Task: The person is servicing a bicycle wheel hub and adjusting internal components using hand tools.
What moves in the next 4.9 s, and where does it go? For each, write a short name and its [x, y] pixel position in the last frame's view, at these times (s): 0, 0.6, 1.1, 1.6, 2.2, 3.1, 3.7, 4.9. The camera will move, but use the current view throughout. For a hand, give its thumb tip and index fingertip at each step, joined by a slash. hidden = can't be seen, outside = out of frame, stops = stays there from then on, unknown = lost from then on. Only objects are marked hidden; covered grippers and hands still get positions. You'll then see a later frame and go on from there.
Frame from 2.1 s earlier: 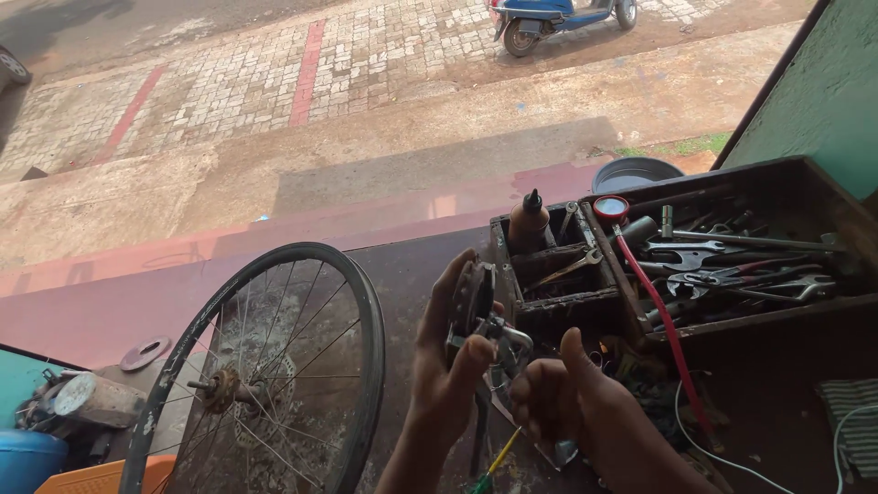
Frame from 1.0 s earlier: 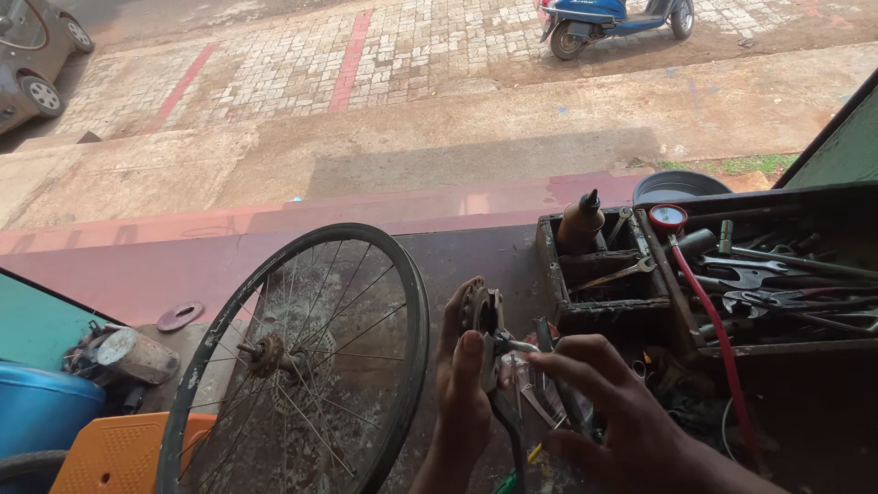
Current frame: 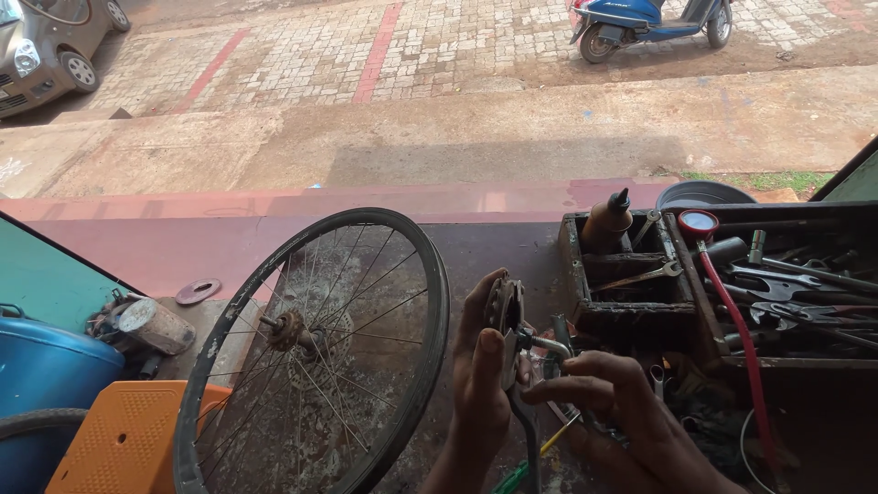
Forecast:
grey metal freewheel clamp wrench with L-shaped screw: [519, 360] [523, 368] [540, 376] [514, 396] [440, 411] [398, 326] [413, 361] [393, 378]
dark ring-shaped freewheel sprocket: [501, 312] [510, 319] [543, 332] [629, 210] [515, 388] [512, 374] [511, 367] [511, 367]
left hand: [488, 330]/[503, 277] [501, 344]/[513, 287] [528, 370]/[517, 289] [491, 405]/[479, 305] [383, 408]/[400, 306] [326, 409]/[269, 377] [330, 424]/[286, 387] [297, 358]/[283, 332]
right hand: [580, 416]/[578, 350] [593, 386]/[585, 345] [575, 360]/[557, 302] [616, 240]/[618, 208] [513, 370]/[512, 360] [445, 375]/[458, 371] [437, 423]/[454, 417] [424, 409]/[439, 407]

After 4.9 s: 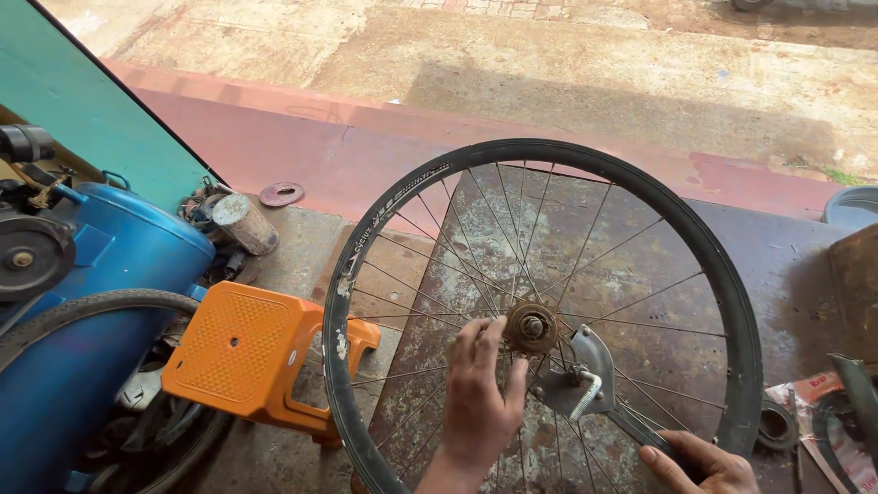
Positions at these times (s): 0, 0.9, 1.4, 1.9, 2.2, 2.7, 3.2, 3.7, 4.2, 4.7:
grey metal freewheel clamp wrench with L-shaped screw: [583, 388] [552, 387] [589, 409] [599, 408] [604, 409] [588, 406] [587, 406] [601, 406] stops
screwdriver with green handle and yellow shaft: outside outside outside [858, 380] [701, 330] [661, 345] [663, 336] [662, 308] [644, 267] [666, 258]
left hand: [522, 366]/[498, 326] [572, 408]/[555, 379] [591, 412]/[591, 407] [600, 416]/[599, 414] [601, 416]/[598, 410] [592, 414]/[588, 409] [585, 409]/[580, 394] [596, 412]/[589, 396] stops
right hand: [644, 446]/[653, 442] [633, 493]/[619, 464] outside/[802, 485] [817, 386]/[815, 378] [629, 309]/[627, 297] [595, 329]/[587, 318] [598, 319]/[591, 313] [597, 303]/[588, 298] [584, 286]/[574, 281] [598, 269]/[586, 266]

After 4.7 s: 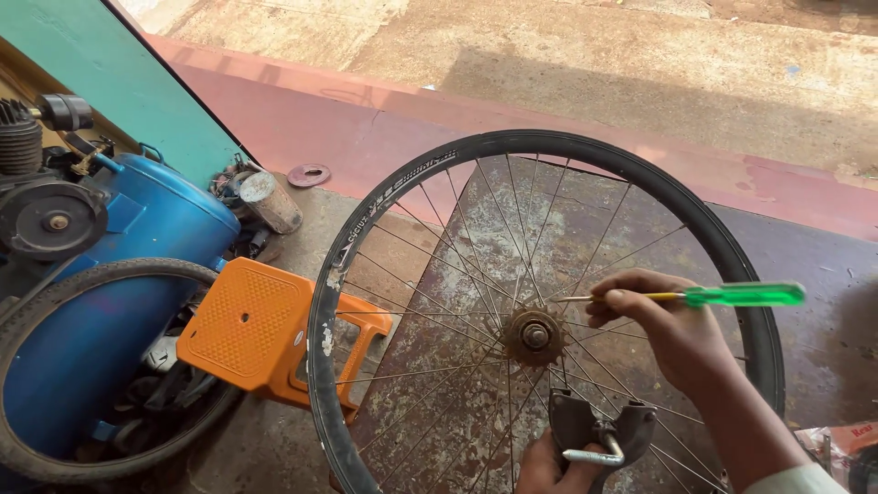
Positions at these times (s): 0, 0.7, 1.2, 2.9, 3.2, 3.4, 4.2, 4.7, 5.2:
grey metal freewheel clamp wrench with L-shaped screw: [601, 438] [585, 429] outside hidden hidden hidden [443, 411] [450, 409] [452, 411]
screwdriver with green handle and yellow shaft: [683, 296] [673, 404] [666, 407] [630, 441] [590, 474] [604, 493] outside outside outside
left hand: [592, 445]/[589, 426] [590, 443]/[585, 428] outside unknown
right hand: [604, 300]/[593, 293] [592, 365]/[592, 356] [595, 380]/[591, 362] [547, 379]/[561, 374] [556, 406]/[540, 379] [554, 416]/[544, 403] [554, 436]/[545, 409] [540, 422]/[527, 391] [544, 431]/[538, 409]

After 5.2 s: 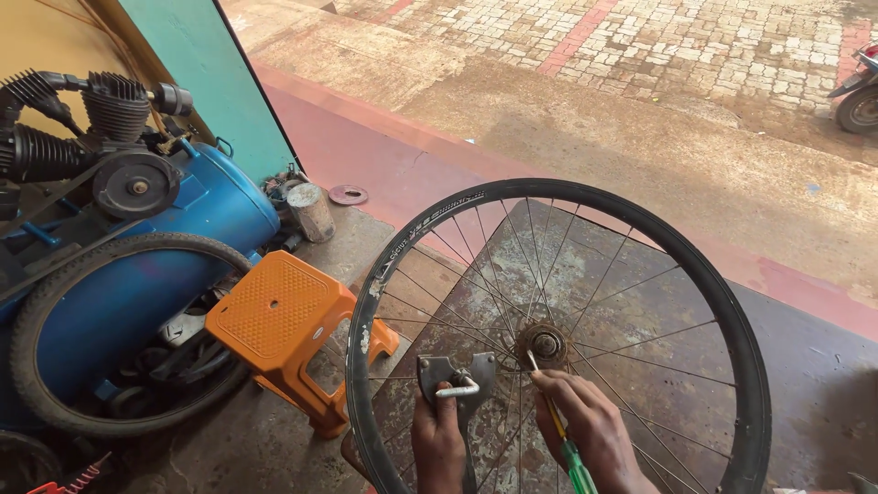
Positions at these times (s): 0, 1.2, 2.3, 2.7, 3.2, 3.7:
grey metal freewheel clamp wrench with L-shaped screw: [457, 388] [478, 409] stops
screwdriver with green handle and yellow shaft: [569, 447] [663, 357] [632, 318] [617, 311] [627, 300] [603, 286]
left hand: [446, 388]/[452, 385] [475, 405]/[463, 402] [476, 409]/[465, 405] stops
right hand: [539, 397]/[536, 377] [590, 353]/[585, 351] [563, 321]/[558, 319] [552, 327]/[551, 324] [563, 313]/[560, 314] [547, 319]/[547, 317]

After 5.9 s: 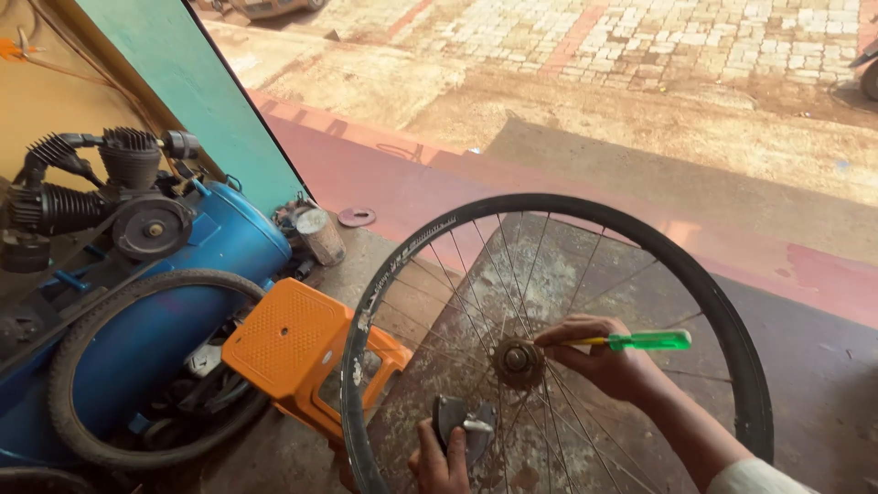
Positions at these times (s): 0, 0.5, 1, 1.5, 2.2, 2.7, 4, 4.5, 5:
grey metal freewheel clamp wrench with L-shaped screw: [464, 431] [463, 430] [465, 429] [449, 431] [557, 410] [608, 431] [512, 389] [507, 374] [496, 354]
screwdriver with green handle and yellow shaft: [610, 340] [610, 342] [622, 344] [792, 405] [740, 490] stops
black-rimmed spoked bicycle wheel: [520, 362] [520, 362] [520, 362] [520, 362] [520, 362] [518, 347] [495, 331] stops
left hand: [454, 429]/[447, 427] [454, 425]/[444, 417] [458, 428]/[449, 421] [434, 430]/[439, 430] [488, 386]/[509, 377] [521, 461]/[501, 392] [501, 388]/[514, 393] [507, 391]/[523, 397] [495, 371]/[524, 373]
right hand: [546, 357]/[537, 344] [545, 358]/[536, 346] [557, 359]/[550, 348] [716, 419]/[723, 439] [554, 492]/[547, 463] outside/[601, 492] [516, 451]/[533, 450] [514, 410]/[535, 416] [464, 355]/[502, 374]

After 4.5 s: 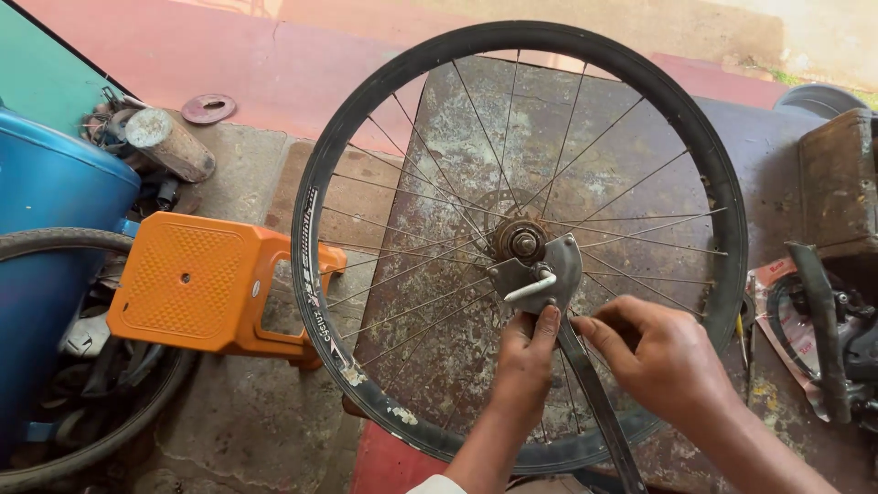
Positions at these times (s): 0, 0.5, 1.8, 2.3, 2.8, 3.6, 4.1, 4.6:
left hand: [551, 307]/[563, 304] [538, 292]/[561, 280] [553, 306]/[565, 296] [545, 304]/[558, 294] [538, 299]/[557, 293] [547, 306]/[556, 287] [543, 302]/[554, 285] [553, 313]/[554, 288]
right hand: [574, 329]/[590, 325] [507, 288]/[549, 294] [585, 310]/[588, 284] [581, 301]/[581, 278] [575, 257]/[570, 244] [568, 326]/[561, 292] [545, 233]/[551, 225] [515, 313]/[538, 294]

